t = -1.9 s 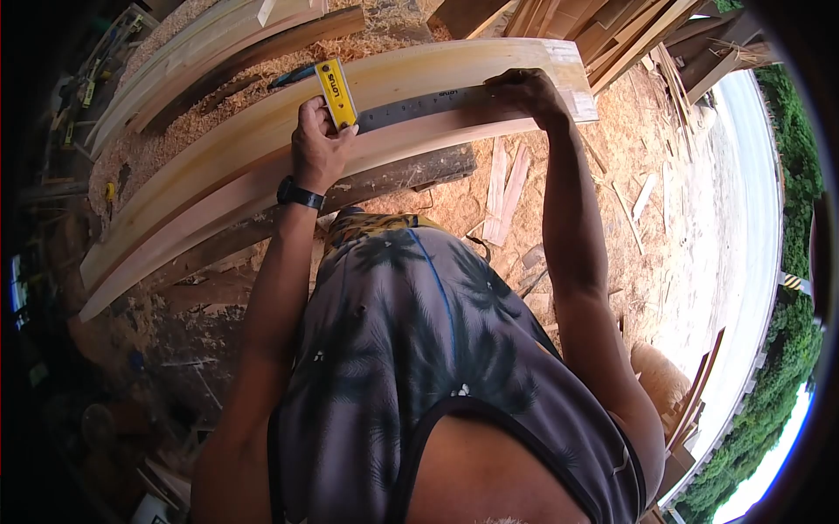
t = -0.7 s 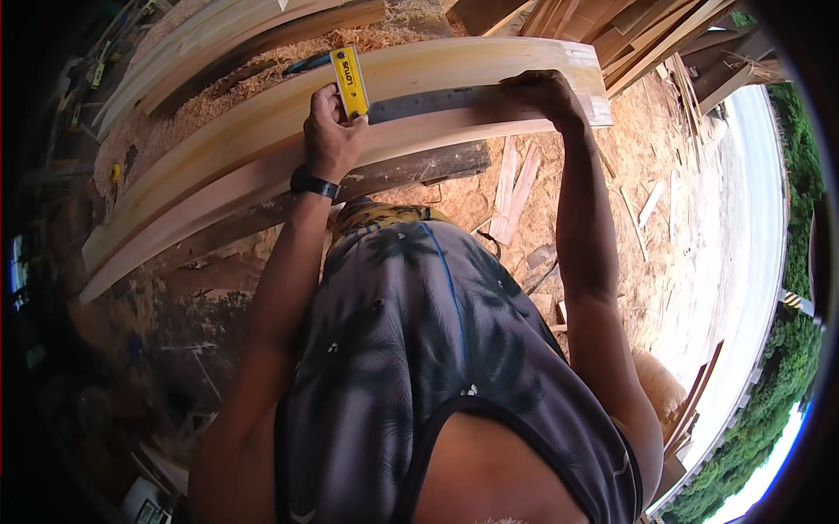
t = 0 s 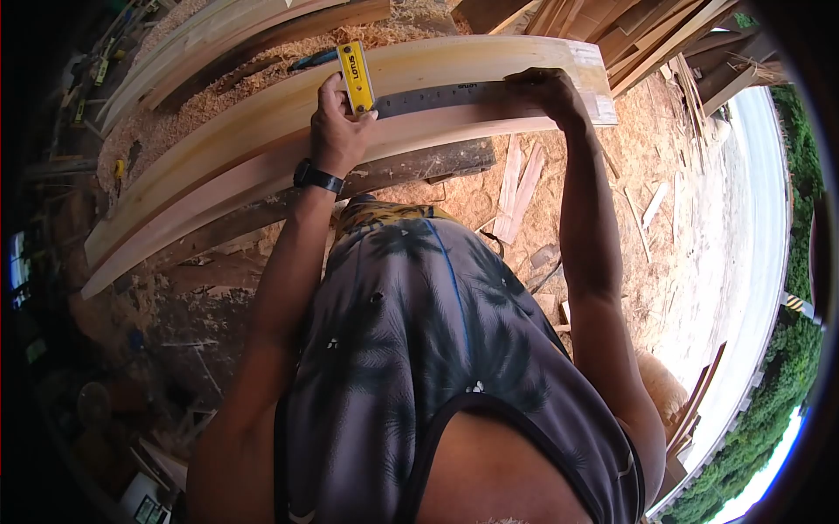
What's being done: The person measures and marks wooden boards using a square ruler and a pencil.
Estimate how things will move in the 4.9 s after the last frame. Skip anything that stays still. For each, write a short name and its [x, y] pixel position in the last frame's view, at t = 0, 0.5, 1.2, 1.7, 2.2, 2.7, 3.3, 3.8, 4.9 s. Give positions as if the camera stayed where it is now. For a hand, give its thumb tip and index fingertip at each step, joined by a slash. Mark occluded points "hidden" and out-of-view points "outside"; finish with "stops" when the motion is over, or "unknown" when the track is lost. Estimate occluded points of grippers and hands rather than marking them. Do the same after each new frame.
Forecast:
try square with yellow handle and steel blade: [413, 100] [415, 99] [415, 99] [417, 99] [417, 100] [417, 100] [388, 101] [230, 71] [119, 183]
thin dark pencil: hidden hidden hidden hidden hidden hidden [509, 82] outside hidden
left hand: [371, 110]/[347, 79] [379, 117]/[376, 75] [380, 115]/[381, 92] [382, 115]/[379, 93] [383, 116]/[381, 93] [381, 117]/[380, 94] [357, 122]/[356, 97] [240, 114]/[235, 108] [145, 195]/[142, 194]
right hand: [512, 85]/[509, 80] [509, 84]/[506, 80] [509, 86]/[508, 80] [508, 85]/[507, 79] [510, 85]/[508, 80] [513, 87]/[510, 82] [507, 83]/[506, 81] outside [333, 86]/[329, 61]

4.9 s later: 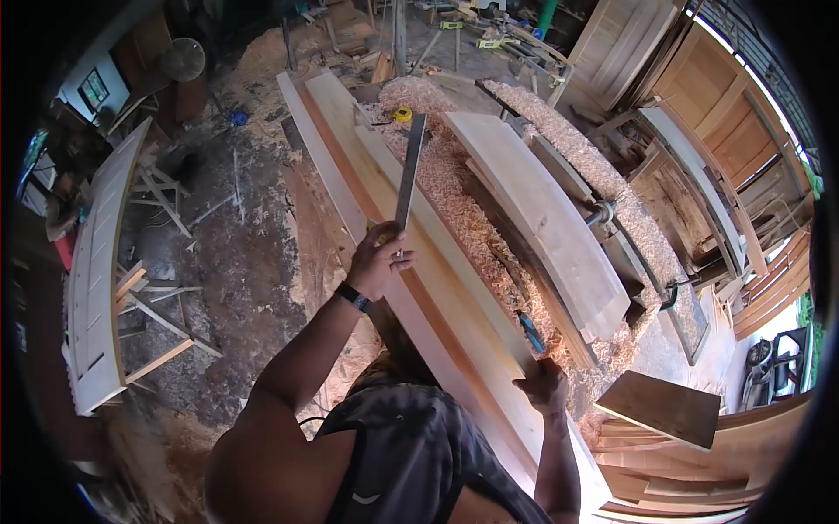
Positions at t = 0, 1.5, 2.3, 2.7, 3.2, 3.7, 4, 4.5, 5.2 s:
try square with yellow handle and steel blade: [406, 190] [458, 212] [471, 266] [472, 348] [444, 336] stops
short wide pale wooden board: [544, 216] [509, 241] [506, 289] [493, 298] [483, 313] [478, 325] stops
left hand: [397, 234]/[396, 224] [465, 263]/[456, 246] [468, 337]/[458, 301] [446, 357]/[442, 332] [417, 334]/[425, 314] stops
right hand: [514, 385]/[533, 369] [495, 351]/[470, 356] [446, 394]/[426, 393] [411, 386]/[395, 386] [409, 396]/[388, 393] [477, 426]/[456, 417] [467, 435]/[449, 426] [473, 440]/[455, 432] [476, 447]/[459, 437]

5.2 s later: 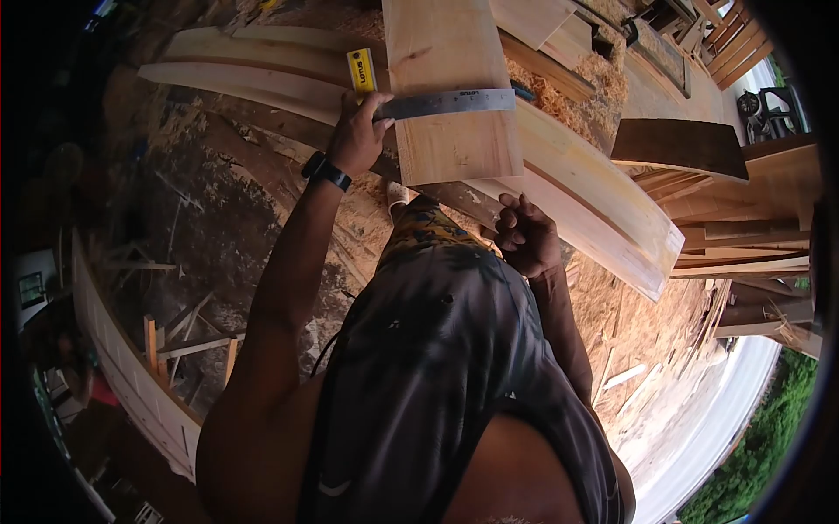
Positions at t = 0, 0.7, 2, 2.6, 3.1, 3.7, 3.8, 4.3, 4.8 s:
try square with yellow handle and steel blade: [419, 105] [420, 105] [426, 44] outside outside [489, 84] [511, 110] [562, 166] [570, 192]
short wide pale wooden board: [450, 76] [450, 76] [476, 46] [502, 1] outside stops
left hand: [386, 120]/[388, 94] [384, 121]/[387, 94] [395, 85]/[383, 68] [355, 22]/[346, 16] [367, 14]/[360, 6] [445, 82]/[452, 63] [467, 106]/[479, 86] [526, 156]/[543, 138] [545, 183]/[563, 168]
right hand: [530, 198]/[505, 198] [533, 208]/[511, 205] [517, 149]/[502, 155] [610, 88]/[595, 85] [588, 42]/[591, 49] [602, 130]/[597, 107] [604, 147]/[601, 129] [628, 210]/[628, 203] [625, 235]/[626, 229]

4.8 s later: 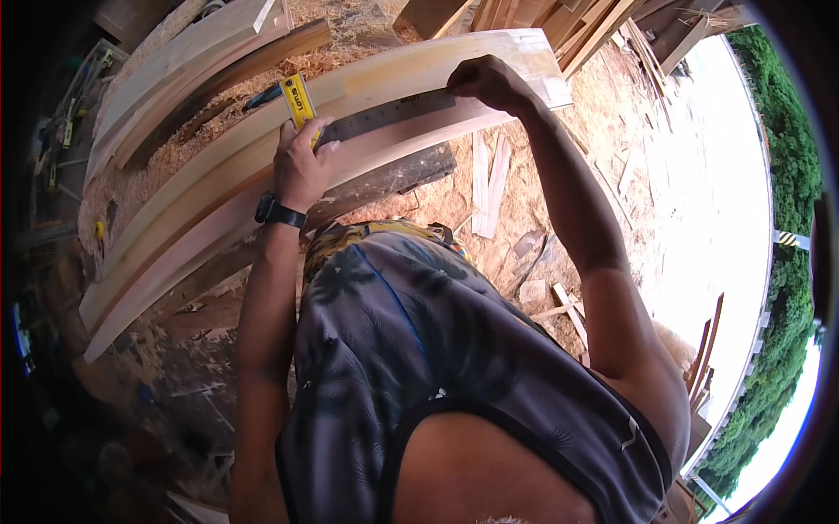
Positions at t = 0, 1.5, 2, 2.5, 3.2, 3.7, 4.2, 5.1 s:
try square with yellow handle and steel blade: [362, 122] [363, 122] [359, 124] [347, 129] stops
thin dark pencil: hidden hidden [394, 128] [375, 130] [382, 125] [379, 129] [374, 135] [368, 137]
right hand: [455, 92]/[452, 85] [460, 66]/[454, 61] [396, 74]/[387, 123] [367, 126]/[360, 132] [369, 131]/[361, 133] [367, 137]/[365, 133] [358, 142]/[356, 138] [357, 145]/[353, 140]

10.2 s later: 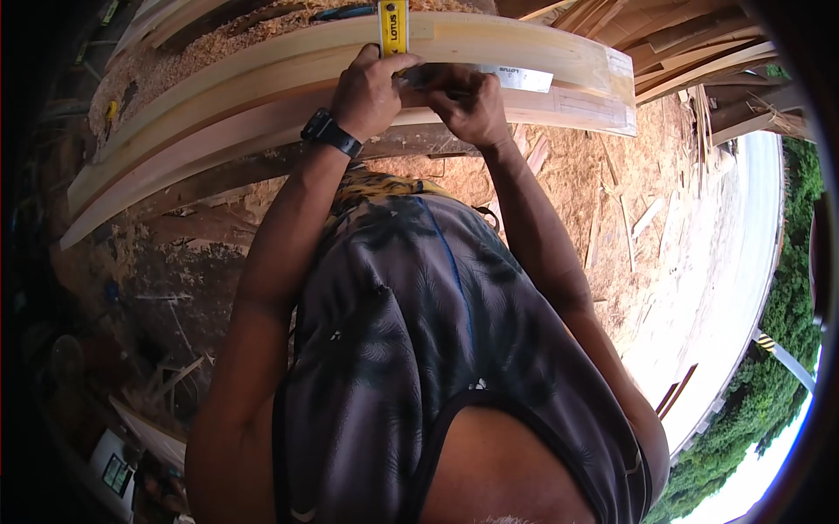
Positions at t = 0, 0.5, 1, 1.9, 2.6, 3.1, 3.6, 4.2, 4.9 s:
try square with yellow handle and steel blade: [427, 76] [429, 73] [433, 75] [433, 75] [432, 74] [324, 83] [307, 89] stops
thin dark pencil: [450, 93] [456, 86] [467, 68] [466, 70] [466, 66] [441, 44] [416, 45] stops
left hand: [396, 79]/[419, 57] [398, 81]/[419, 58] [400, 82]/[422, 57] [402, 82]/[424, 58] [400, 82]/[422, 58] [273, 99]/[286, 73] [260, 112]/[267, 86] stops
right hand: [430, 93]/[428, 84] [443, 87]/[438, 89] [463, 69]/[455, 69] [460, 69]/[452, 70] [461, 64]/[450, 61] [444, 62]/[435, 57] [416, 67]/[410, 60] [416, 75]/[410, 67] [419, 69]/[413, 65]

